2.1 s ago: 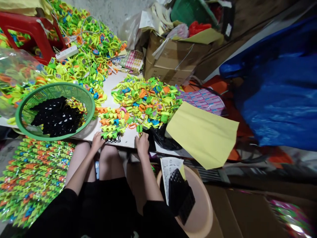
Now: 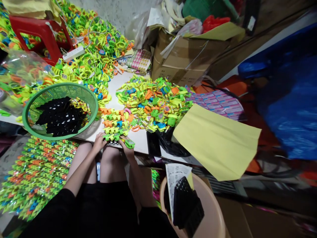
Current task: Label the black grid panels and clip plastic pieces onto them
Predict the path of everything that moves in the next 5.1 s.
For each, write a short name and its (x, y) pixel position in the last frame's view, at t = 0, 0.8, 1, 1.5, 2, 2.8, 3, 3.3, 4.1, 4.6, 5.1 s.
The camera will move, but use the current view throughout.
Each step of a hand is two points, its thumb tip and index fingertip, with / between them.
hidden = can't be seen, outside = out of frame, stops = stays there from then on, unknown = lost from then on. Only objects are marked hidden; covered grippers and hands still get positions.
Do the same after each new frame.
green plastic toy watch: (129, 143) (122, 137) (122, 137) (121, 138) (121, 138) hidden hidden hidden hidden hidden hidden
orange plastic toy watch: (136, 128) (136, 128) (136, 128) (136, 128) (136, 128) (136, 128) (136, 128) (135, 129) (131, 137) (127, 139) (125, 138)
right hand: (121, 140)/(119, 137) (119, 140)/(117, 138) (118, 139)/(117, 136) (119, 140)/(118, 138) (120, 140)/(119, 139) (115, 139)/(113, 133) (115, 138)/(114, 132) (135, 134)/(133, 127) (125, 136)/(125, 135) (123, 140)/(122, 140) (123, 140)/(121, 139)

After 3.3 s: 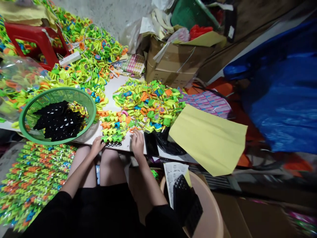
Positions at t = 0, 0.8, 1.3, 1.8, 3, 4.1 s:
orange plastic toy watch: (133, 130) (129, 138) (125, 141) (123, 139) (124, 141) (124, 143)
right hand: (133, 135)/(131, 129) (124, 137)/(124, 137) (121, 142)/(121, 142) (122, 142)/(119, 141) (120, 143)/(120, 140) (121, 145)/(120, 141)

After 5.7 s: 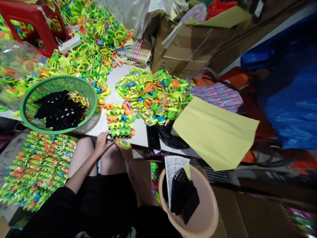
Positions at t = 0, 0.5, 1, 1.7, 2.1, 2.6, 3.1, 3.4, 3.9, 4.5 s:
yellow plastic toy watch: (124, 143) (118, 140) (113, 138) (113, 139) (113, 142) (113, 140) (115, 138) (113, 139) stops
green and yellow plastic toy watch: hidden hidden hidden (95, 130) (96, 130) (100, 129) (95, 134) (97, 133) (98, 136) (106, 137)
left hand: (114, 141)/(110, 133) (112, 142)/(109, 133) (112, 143)/(111, 139) (102, 136)/(99, 136) (100, 133)/(98, 137) (102, 136)/(100, 135) (110, 136)/(110, 134) (110, 134)/(111, 134) (111, 133)/(113, 131) (117, 134)/(118, 132)

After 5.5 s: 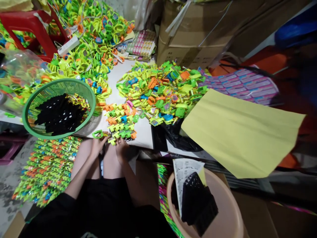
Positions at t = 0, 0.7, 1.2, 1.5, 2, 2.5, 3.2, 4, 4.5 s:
green and yellow plastic toy watch: (99, 134) (103, 135) (109, 136) (110, 136) (110, 137) hidden hidden hidden hidden
right hand: (116, 138)/(116, 140) (118, 139)/(115, 139) (118, 139)/(117, 138) (120, 140)/(117, 139) (118, 145)/(117, 140) (115, 139)/(113, 134) (113, 139)/(111, 135) (118, 141)/(116, 137) (117, 138)/(116, 135)

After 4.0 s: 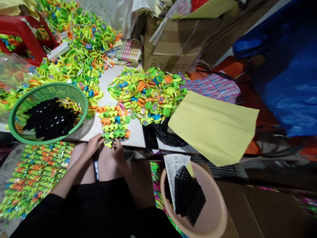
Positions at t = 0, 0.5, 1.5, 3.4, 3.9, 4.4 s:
left hand: (104, 139)/(104, 140) (104, 139)/(104, 139) (108, 136)/(108, 134) (107, 146)/(108, 143) (106, 146)/(108, 142) (110, 146)/(110, 142)

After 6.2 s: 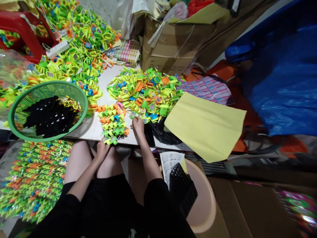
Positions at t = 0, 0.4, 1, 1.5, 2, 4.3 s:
green plastic toy watch: (133, 116) (131, 119) (132, 131) (132, 131) (132, 131) (122, 141)
yellow plastic toy watch: hidden hidden (140, 123) (125, 142) (118, 141) hidden
right hand: (134, 118)/(134, 116) (134, 120)/(131, 121) (137, 124)/(138, 123) (117, 141)/(115, 139) (115, 143)/(113, 140) (120, 141)/(118, 143)

